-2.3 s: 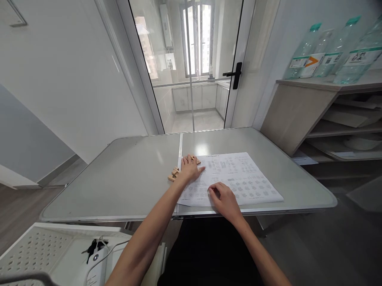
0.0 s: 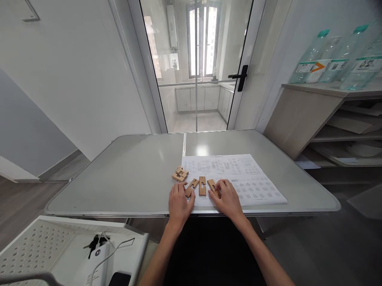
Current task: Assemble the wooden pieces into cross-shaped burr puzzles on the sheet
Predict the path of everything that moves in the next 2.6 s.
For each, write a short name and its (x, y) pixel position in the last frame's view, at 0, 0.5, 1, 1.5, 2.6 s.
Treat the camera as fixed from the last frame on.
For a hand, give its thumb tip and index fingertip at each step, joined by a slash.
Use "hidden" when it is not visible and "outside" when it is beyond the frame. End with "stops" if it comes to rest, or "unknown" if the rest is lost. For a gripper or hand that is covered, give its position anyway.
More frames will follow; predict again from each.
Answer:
left hand: (191, 191)/(189, 185) (191, 190)/(189, 192) (194, 186)/(195, 192) (200, 186)/(201, 194) (199, 185)/(201, 193)
right hand: (211, 190)/(215, 191) (213, 189)/(215, 185) (211, 189)/(215, 189) (216, 185)/(217, 190) (214, 190)/(210, 175)

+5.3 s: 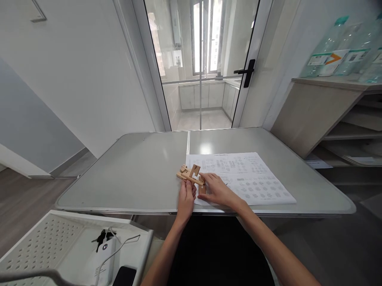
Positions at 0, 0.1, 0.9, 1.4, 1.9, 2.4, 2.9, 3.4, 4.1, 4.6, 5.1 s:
dark wooden burr puzzle (flat slotted pieces): (195, 177) (195, 176) (196, 176) (202, 178) (208, 178) (230, 163) (253, 156) stops
light wooden burr puzzle (notched blocks): (183, 172) (183, 172) (183, 172) (183, 172) (183, 172) (183, 172) (183, 172) (183, 172) (186, 172) (188, 172) (208, 189)
right hand: (200, 196)/(197, 176) (202, 194)/(201, 174) (213, 180)/(209, 174) (206, 185)/(207, 175) (209, 184)/(214, 177) (228, 164)/(235, 159) (249, 156)/(260, 157) (249, 157)/(264, 155) (231, 181)/(230, 181) stops

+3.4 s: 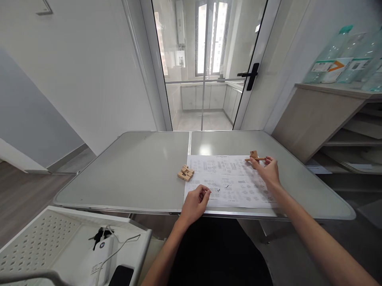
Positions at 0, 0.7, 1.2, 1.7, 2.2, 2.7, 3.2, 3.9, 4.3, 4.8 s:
light wooden burr puzzle (notched blocks): (186, 173) (188, 172) (190, 172) (210, 190) (206, 190) (205, 189) (205, 188) (200, 189) stops
left hand: (211, 192)/(211, 196) (195, 177)/(183, 165) (195, 175)/(188, 165) (215, 199)/(213, 180) (207, 199)/(198, 184) (202, 199)/(195, 180) stops
right hand: (251, 160)/(266, 158) (232, 183)/(232, 183) (233, 183)/(232, 184) (233, 183)/(232, 183) (221, 194)/(218, 184) (211, 196)/(209, 180) (205, 196)/(207, 183) (203, 183)/(203, 192) (205, 185)/(207, 190) (199, 184)/(209, 197)

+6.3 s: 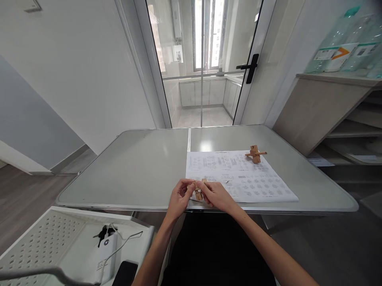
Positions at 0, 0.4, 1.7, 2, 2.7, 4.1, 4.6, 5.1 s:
light wooden burr puzzle (notched blocks): (199, 191) (197, 189) (200, 189) (200, 190) (198, 186) (194, 185) (189, 181) (191, 183)
left hand: (194, 185)/(194, 183) (205, 200)/(198, 181) (207, 200)/(202, 187) (208, 201)/(201, 186) (203, 191)/(194, 179) (203, 193)/(194, 178) (193, 188)/(189, 176) (196, 190)/(189, 175)
right hand: (197, 182)/(206, 198) (199, 179)/(208, 199) (206, 189)/(202, 186) (205, 189)/(202, 186) (204, 190)/(210, 187) (203, 184)/(200, 184) (199, 185)/(196, 184) (199, 184)/(197, 182)

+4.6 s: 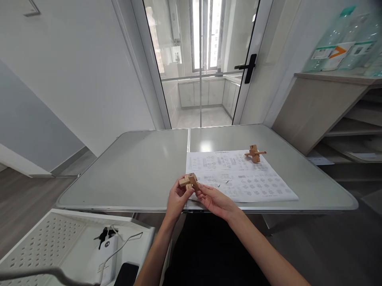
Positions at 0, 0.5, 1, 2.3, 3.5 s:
light wooden burr puzzle (notched blocks): (189, 182) (191, 183) (194, 187) (199, 190) (198, 193)
left hand: (193, 188)/(189, 176) (196, 190)/(189, 176) (204, 197)/(195, 179) (209, 204)/(202, 182) (205, 206)/(201, 184)
right hand: (198, 185)/(196, 185) (199, 185)/(197, 182) (201, 183)/(195, 185) (202, 192)/(196, 190) (203, 187)/(209, 201)

